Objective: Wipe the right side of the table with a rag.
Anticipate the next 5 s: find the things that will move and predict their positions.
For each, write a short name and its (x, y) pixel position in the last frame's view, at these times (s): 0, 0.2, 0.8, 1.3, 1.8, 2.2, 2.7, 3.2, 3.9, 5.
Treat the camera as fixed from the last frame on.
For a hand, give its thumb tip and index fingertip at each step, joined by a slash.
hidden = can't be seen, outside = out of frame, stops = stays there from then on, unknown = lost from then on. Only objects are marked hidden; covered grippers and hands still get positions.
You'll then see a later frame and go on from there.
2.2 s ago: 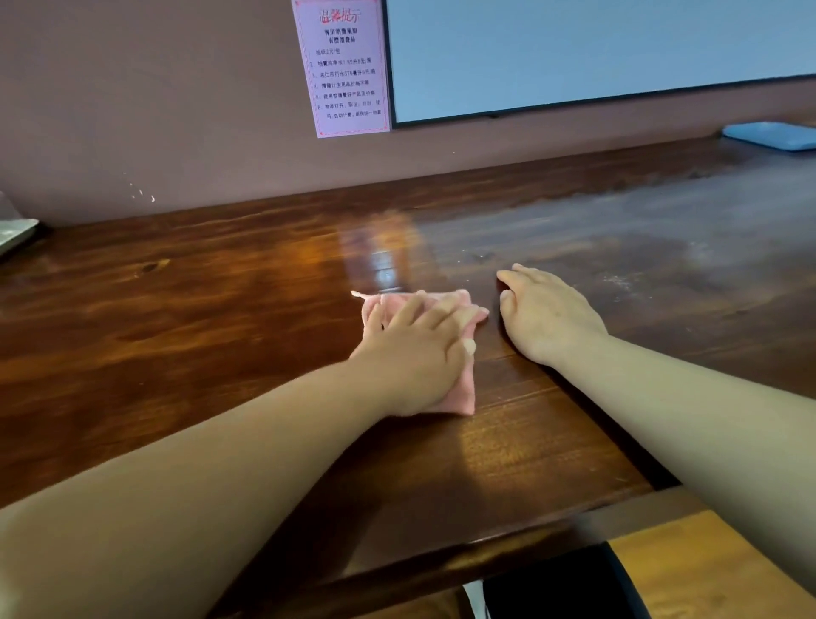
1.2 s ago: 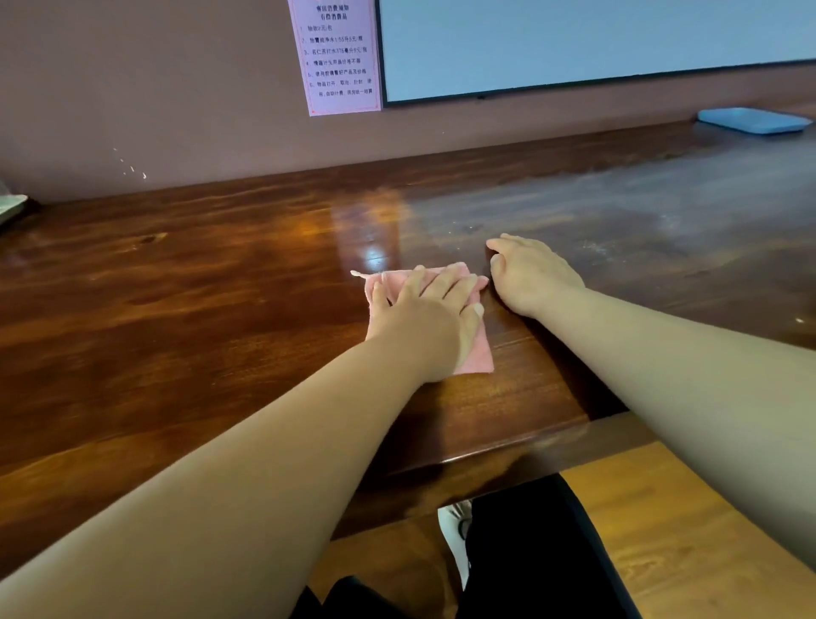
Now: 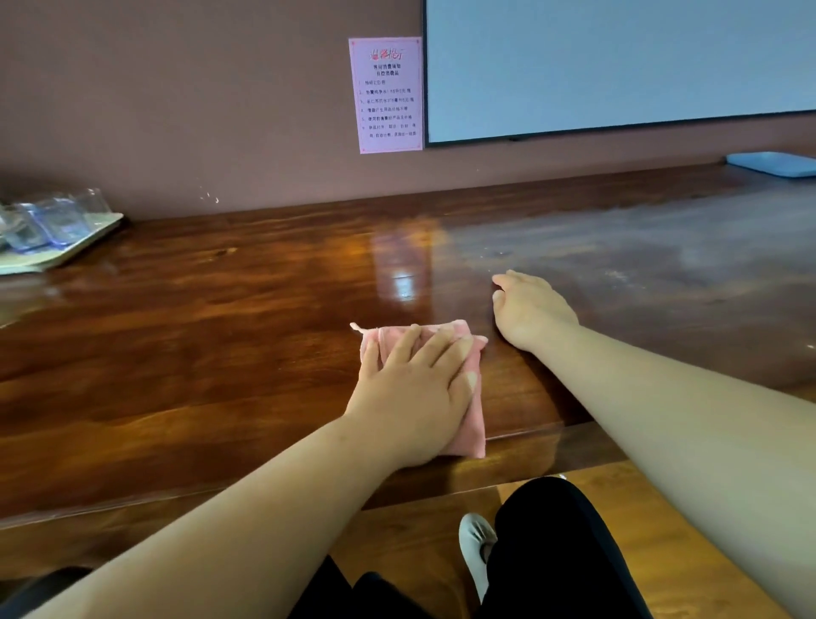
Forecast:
pink rag: (422, 388) (409, 366) (383, 387) (349, 370) (318, 413) (292, 410) (247, 369) (205, 418) (203, 425) (301, 395)
left hand: (464, 378)/(477, 345) (452, 345)/(462, 312) (421, 359)/(425, 320) (388, 347)/(390, 310) (360, 391)/(370, 343) (325, 385)/(335, 343) (273, 342)/(281, 311) (234, 391)/(253, 347) (238, 400)/(260, 352) (336, 363)/(347, 324)
right hand: (500, 286)/(497, 270) (502, 286)/(499, 271) (505, 286)/(500, 272) (458, 281)/(453, 272) (427, 302)/(430, 293) stops

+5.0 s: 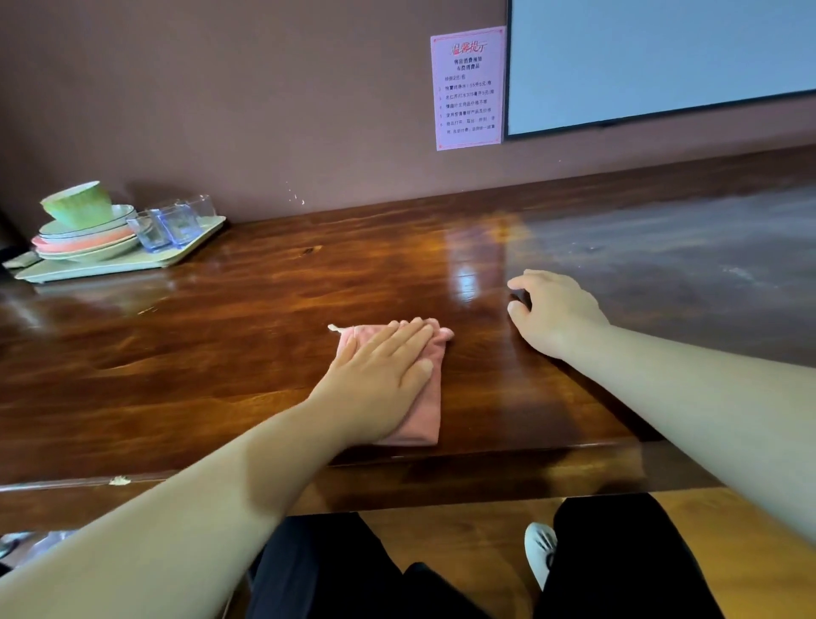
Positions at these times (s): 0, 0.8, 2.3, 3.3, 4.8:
pink rag: (389, 384) (427, 361) (537, 297) (533, 238) (535, 204)
left hand: (423, 355)/(432, 318) (341, 318)/(321, 304) (442, 266)/(423, 247) (444, 262)/(424, 249) (520, 252)/(467, 248)
right hand: (517, 295)/(513, 286) (392, 353)/(380, 324) (514, 282)/(501, 279) (517, 243)/(501, 246) (539, 213)/(523, 207)

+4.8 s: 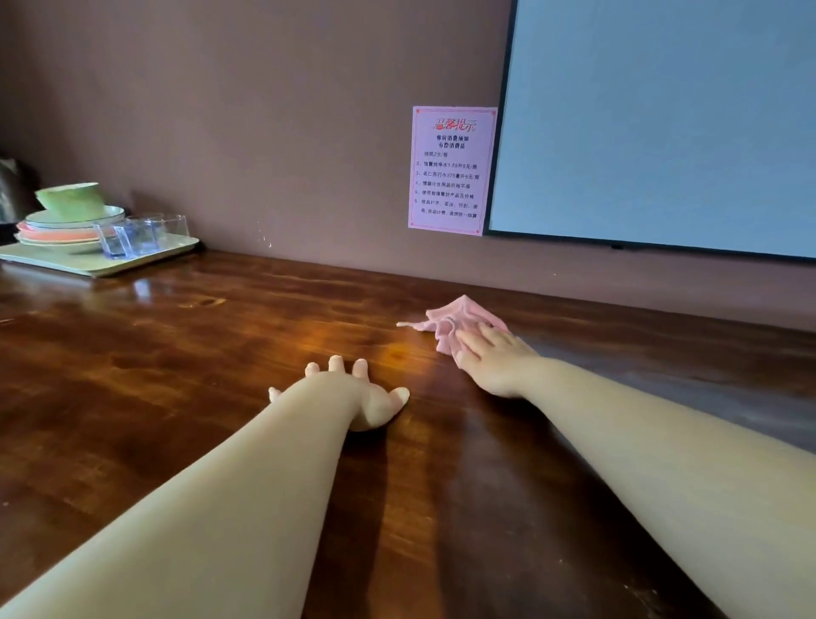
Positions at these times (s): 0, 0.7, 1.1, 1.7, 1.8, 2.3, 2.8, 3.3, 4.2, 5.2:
pink rag: (468, 328) (486, 306) (481, 307) (529, 305) (536, 309) (558, 306) (571, 313) (592, 321) (609, 328) (641, 321)
left hand: (401, 390)/(356, 358) (428, 402)/(356, 351) (429, 401)/(360, 349) (428, 395)/(360, 348) (430, 390)/(361, 351) (414, 372)/(360, 342) (415, 374)/(360, 343) (413, 373)/(359, 343) (415, 372)/(360, 342) (431, 383)/(433, 352)
right hand: (461, 342)/(459, 325) (479, 305)/(480, 299) (469, 308)/(472, 297) (511, 319)/(513, 304) (525, 320)/(527, 306) (541, 305)/(550, 292) (555, 321)/(556, 307) (568, 333)/(570, 319) (593, 332)/(590, 314) (619, 325)/(620, 309)

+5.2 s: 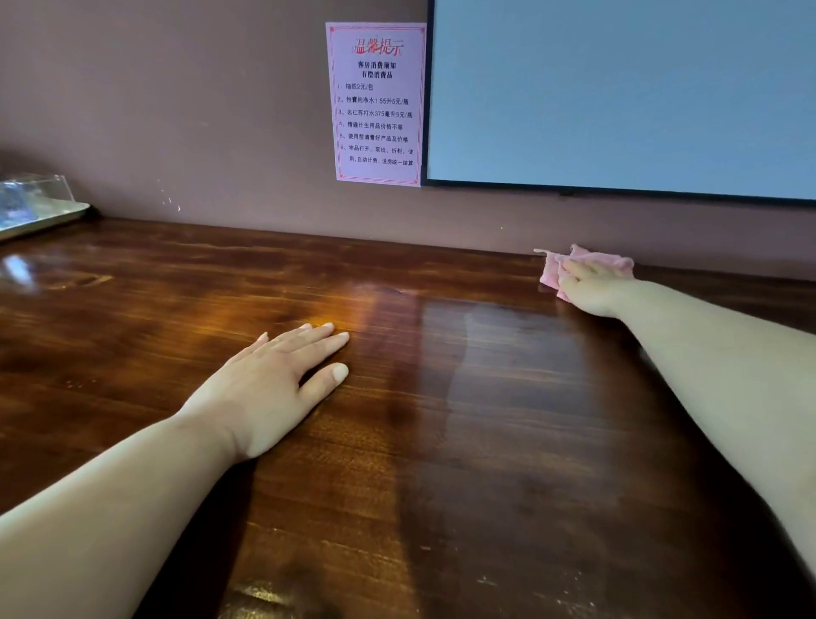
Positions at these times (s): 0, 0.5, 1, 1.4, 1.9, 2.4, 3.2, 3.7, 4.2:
pink rag: (587, 273) (602, 285) (612, 290) (599, 295) (561, 299) (512, 317) (480, 331) (465, 335) (461, 346)
left hand: (341, 365)/(354, 325) (341, 365)/(352, 326) (344, 364)/(354, 326) (344, 366)/(354, 327) (340, 363)/(346, 327) (342, 361)/(348, 327) (341, 361)/(347, 329) (339, 360)/(337, 330) (342, 392)/(321, 354)
right hand: (564, 279)/(566, 262) (581, 289)/(579, 271) (589, 294)/(590, 276) (579, 305)/(573, 286) (547, 293)/(536, 293) (499, 319)/(481, 296) (464, 333)/(449, 307) (449, 335)/(434, 311) (440, 346)/(429, 316)

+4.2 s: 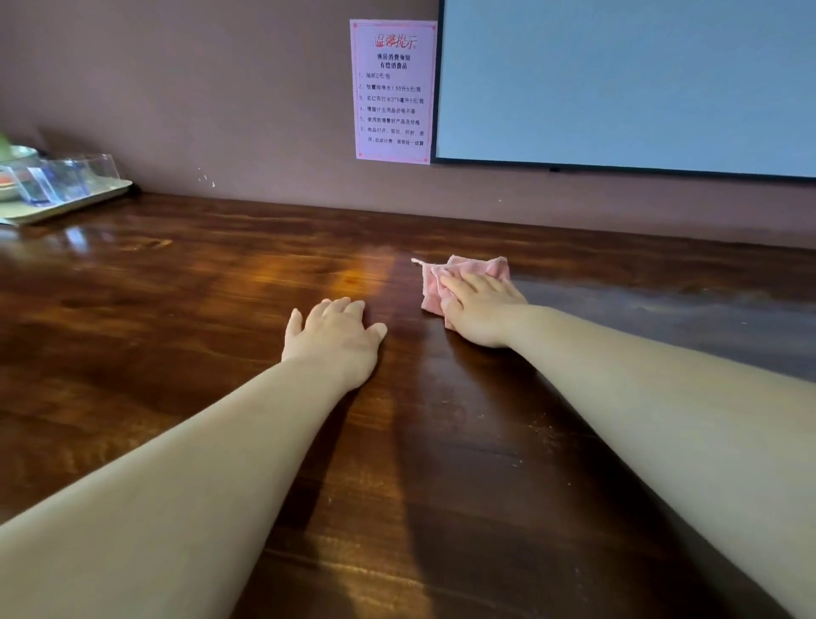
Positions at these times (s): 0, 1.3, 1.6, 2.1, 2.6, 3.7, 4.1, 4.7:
pink rag: (467, 288) (507, 310) (521, 333) (569, 305) (605, 317) (629, 293) (636, 281) (641, 256)
left hand: (378, 317)/(358, 294) (377, 324)/(363, 300) (432, 302)/(414, 280) (478, 319)/(450, 293) (482, 320)/(470, 295) (570, 315)/(549, 288) (582, 313)/(561, 289) (643, 327)/(557, 277)
right hand: (450, 287)/(441, 267) (494, 311)/(477, 291) (513, 326)/(494, 303) (557, 303)/(540, 283) (591, 321)/(570, 292) (620, 293)/(602, 271) (627, 277)/(610, 263) (631, 251)/(617, 248)

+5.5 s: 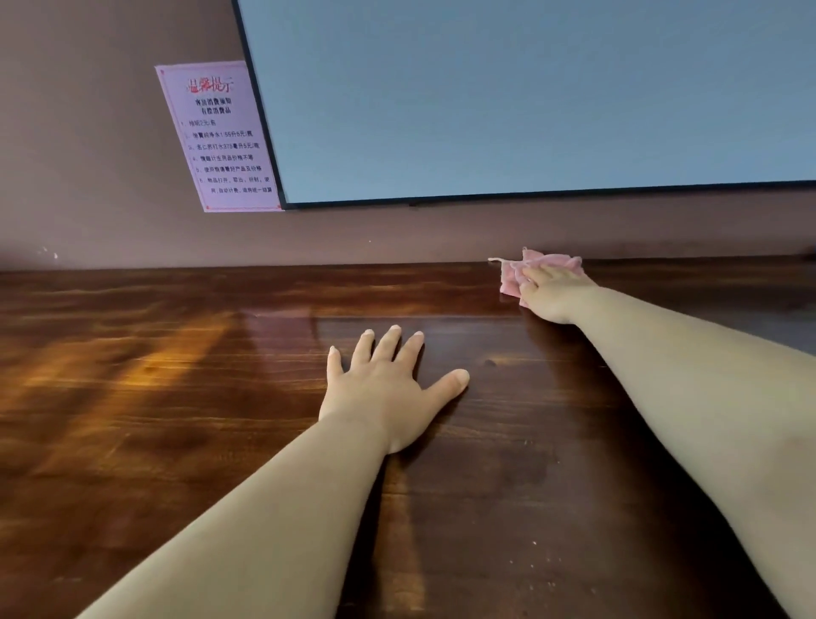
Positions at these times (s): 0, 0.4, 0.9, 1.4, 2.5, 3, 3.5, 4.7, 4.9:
pink rag: (543, 276) (559, 279) (565, 280) (586, 286) (625, 275) (644, 280) (665, 285) (673, 294) (670, 298)
right hand: (529, 270)/(526, 261) (543, 267)/(542, 268) (554, 278)/(548, 265) (567, 282)/(562, 274) (610, 264)/(610, 260) (628, 273)/(629, 265) (644, 277)/(640, 271) (652, 290)/(647, 281) (650, 292)/(642, 287)

